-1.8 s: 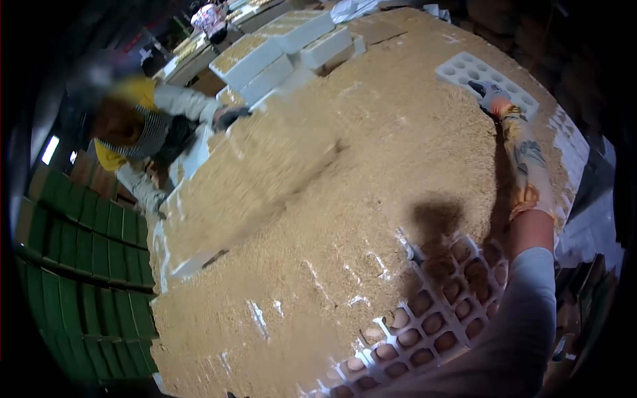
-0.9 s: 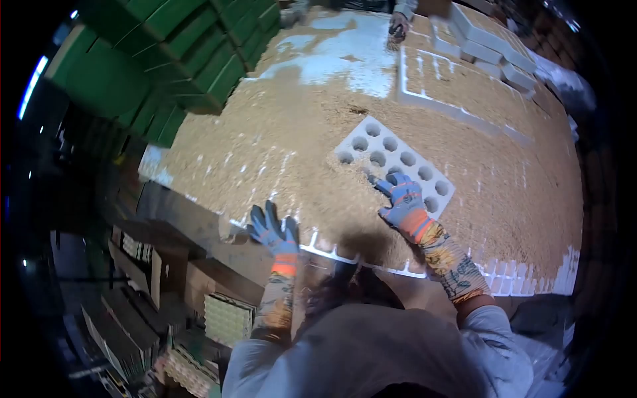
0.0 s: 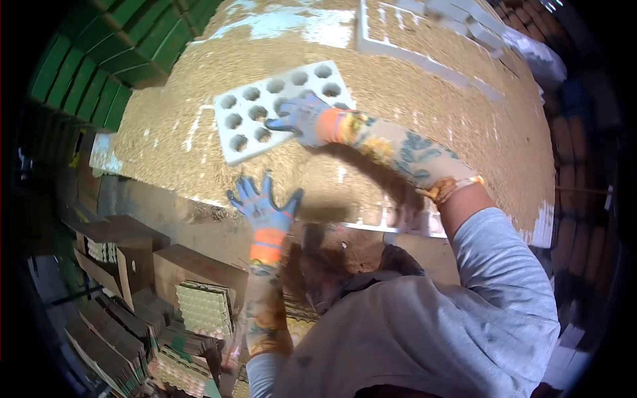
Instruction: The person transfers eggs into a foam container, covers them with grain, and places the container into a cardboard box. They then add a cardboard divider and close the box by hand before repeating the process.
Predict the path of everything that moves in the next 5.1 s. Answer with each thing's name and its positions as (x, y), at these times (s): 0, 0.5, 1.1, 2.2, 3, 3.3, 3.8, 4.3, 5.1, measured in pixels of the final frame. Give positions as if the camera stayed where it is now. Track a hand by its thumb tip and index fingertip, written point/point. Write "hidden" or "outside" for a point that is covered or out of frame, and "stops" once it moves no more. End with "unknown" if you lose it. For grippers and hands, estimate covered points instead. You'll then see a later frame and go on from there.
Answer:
white foam lid with round holes: (284, 110) (523, 154) (509, 141) (546, 141) (476, 147) (488, 176) (554, 175) (464, 142) (543, 179)
left hand: (298, 193)/(265, 171) (456, 238)/(453, 216) (426, 207)/(414, 187) (476, 223)/(468, 224) (457, 229)/(449, 230) (481, 227)/(466, 221) (539, 221)/(538, 204) (413, 171)/(398, 162) (475, 97)/(461, 82)
right hand: (299, 137)/(270, 125) (520, 184)/(525, 163) (496, 156)/(498, 135) (540, 147)/(543, 137) (473, 176)/(468, 161) (489, 195)/(480, 190) (547, 188)/(550, 171) (463, 173)/(461, 138) (540, 192)/(549, 175)

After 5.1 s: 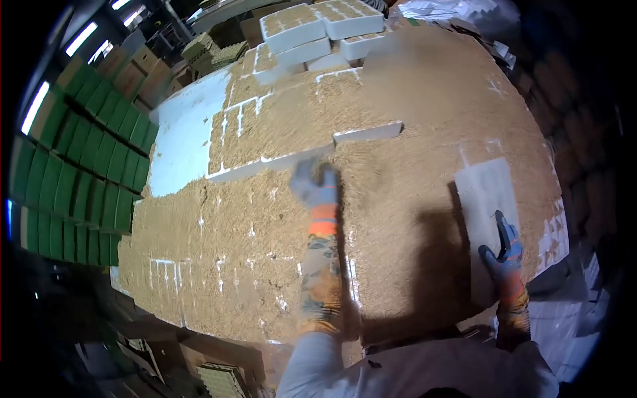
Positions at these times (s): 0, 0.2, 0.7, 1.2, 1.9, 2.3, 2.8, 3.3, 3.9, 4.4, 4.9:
white foam lid with round holes: (490, 227) (509, 239) (540, 221) (509, 136) (426, 265) (517, 233) (571, 170) (564, 137) (559, 159) (572, 177) (570, 237)
left hand: (335, 168)/(311, 159) (363, 161)/(341, 156) (453, 179)/(442, 162) (420, 316)/(397, 312) (447, 310)/(415, 317) (532, 273)/(522, 266) (567, 245)/(566, 227) (525, 256)/(518, 250) (565, 243)/(561, 221) (563, 236)/(562, 221) (553, 264)/(552, 248)
right hand: (487, 249)/(499, 214) (508, 256)/(521, 225) (537, 240)/(552, 213) (467, 131)/(461, 114) (423, 263)/(397, 264) (512, 229)/(500, 238) (562, 178)/(557, 171) (540, 140)/(536, 134) (552, 172)/(546, 164) (559, 192)/(557, 176) (579, 255)/(576, 245)

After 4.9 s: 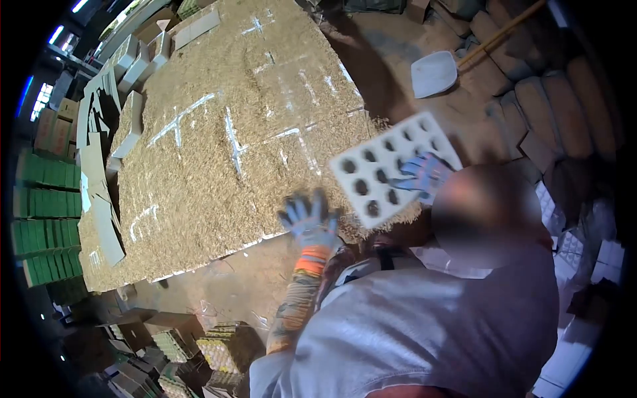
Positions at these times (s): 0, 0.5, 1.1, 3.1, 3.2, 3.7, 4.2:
white foam lid with round holes: (395, 167) (434, 188) hidden (269, 190) stops
grain-filled white foam container: hidden hidden hidden (117, 266) (117, 266) (96, 275) (95, 274)
left hand: (336, 215)/(317, 191) (225, 212)/(207, 201) (220, 322)/(216, 325) (93, 278)/(90, 274) (90, 278)/(89, 274) (82, 288)/(84, 284) (88, 287)/(90, 282)
right hand: (420, 197)/(395, 181) (424, 176)/(430, 146) (246, 200)/(232, 176) (119, 287)/(128, 283) (119, 286)/(121, 277) (98, 292)/(101, 286) (106, 296)/(107, 291)

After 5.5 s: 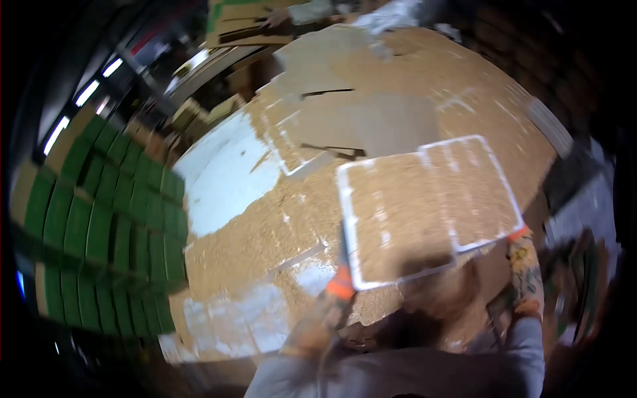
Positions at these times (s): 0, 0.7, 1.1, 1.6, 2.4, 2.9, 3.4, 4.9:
grain-filled white foam container: (396, 219) (430, 171) (430, 171) (430, 171) (430, 171) (430, 171) (430, 171) hidden
grain-filled white foam container: (473, 191) (492, 160) (492, 160) (492, 160) (492, 160) (492, 160) (492, 160) hidden
grain-filled white foam container: (214, 264) (214, 264) (211, 271) (201, 306) (237, 267) (221, 272) (231, 267) hidden
grain-filled white foam container: hidden (261, 237) (255, 249) (265, 271) (267, 281) (218, 263) (259, 261) hidden
grain-filled white foam container: hidden (247, 261) (247, 261) (247, 261) (241, 305) hidden hidden hidden
left hand: (350, 229)/(362, 221) (201, 293)/(197, 296) (206, 303)/(204, 296) (186, 340)/(191, 328) (210, 302)/(205, 291) (206, 304)/(204, 292) (230, 291)/(226, 277) (551, 305)/(546, 299)
right hand: (520, 249)/(521, 241) (309, 292)/(306, 274) (289, 266)/(285, 250) (296, 283)/(318, 262) (296, 285)/(314, 259) (229, 277)/(246, 255) (252, 292)/(266, 250) (573, 330)/(566, 325)

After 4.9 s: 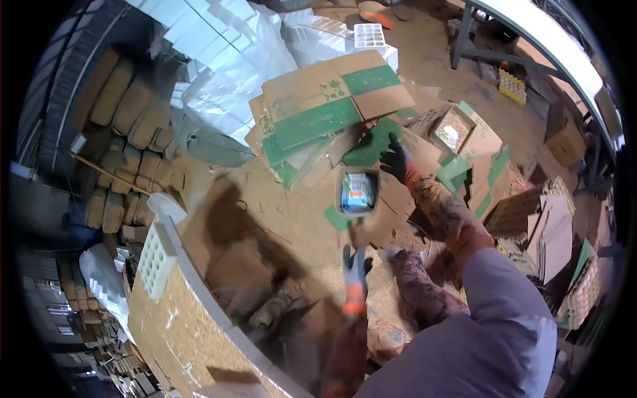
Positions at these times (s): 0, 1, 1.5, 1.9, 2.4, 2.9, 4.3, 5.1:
small open cardboard box of leaflets: (357, 192) (272, 105) (278, 100) (282, 103) (282, 103) (264, 143) hidden hidden
stack of flattened green and brown cartons: (328, 111) (317, 105) (312, 101) (315, 105) (315, 107) (302, 137) outside outside
left hand: (358, 253)/(350, 246) (259, 130)/(267, 127) (254, 118)/(267, 121) (239, 115)/(250, 122) (252, 154)/(267, 152) (259, 192)/(260, 192) unknown
right hand: (394, 134)/(386, 144) (332, 114)/(338, 121) (318, 115)/(336, 126) (359, 113)/(357, 125) (365, 71)/(362, 85) (352, 103)/(352, 114) (176, 302)/(188, 309) outside

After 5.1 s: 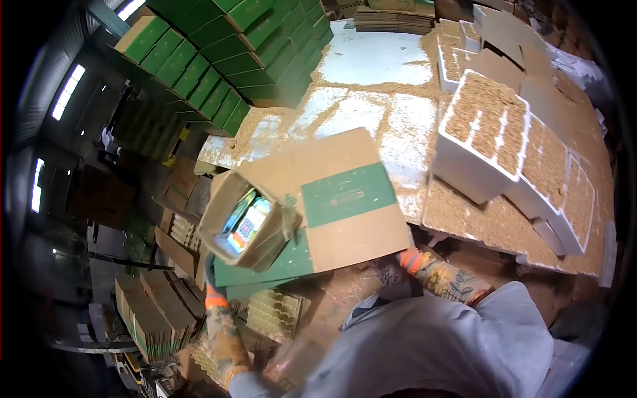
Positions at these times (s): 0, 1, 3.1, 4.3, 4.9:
small open cardboard box of leaflets: (247, 221) (270, 105) hidden (208, 130) hidden
stack of flattened green and brown cartons: (314, 207) (327, 123) (272, 27) (257, 68) (210, 77)
bundle of cardboard dividers with red string: hidden hidden (315, 113) (374, 113) (375, 82)
left hand: (221, 264)/(216, 253) (266, 141)/(263, 126) (248, 65)/(232, 46) (236, 108)/(221, 95) (169, 147)/(158, 137)
right hand: (387, 223)/(376, 229) (350, 159)/(369, 128) (297, 141)/(296, 125) (354, 131)/(352, 115) (347, 94)/(356, 89)

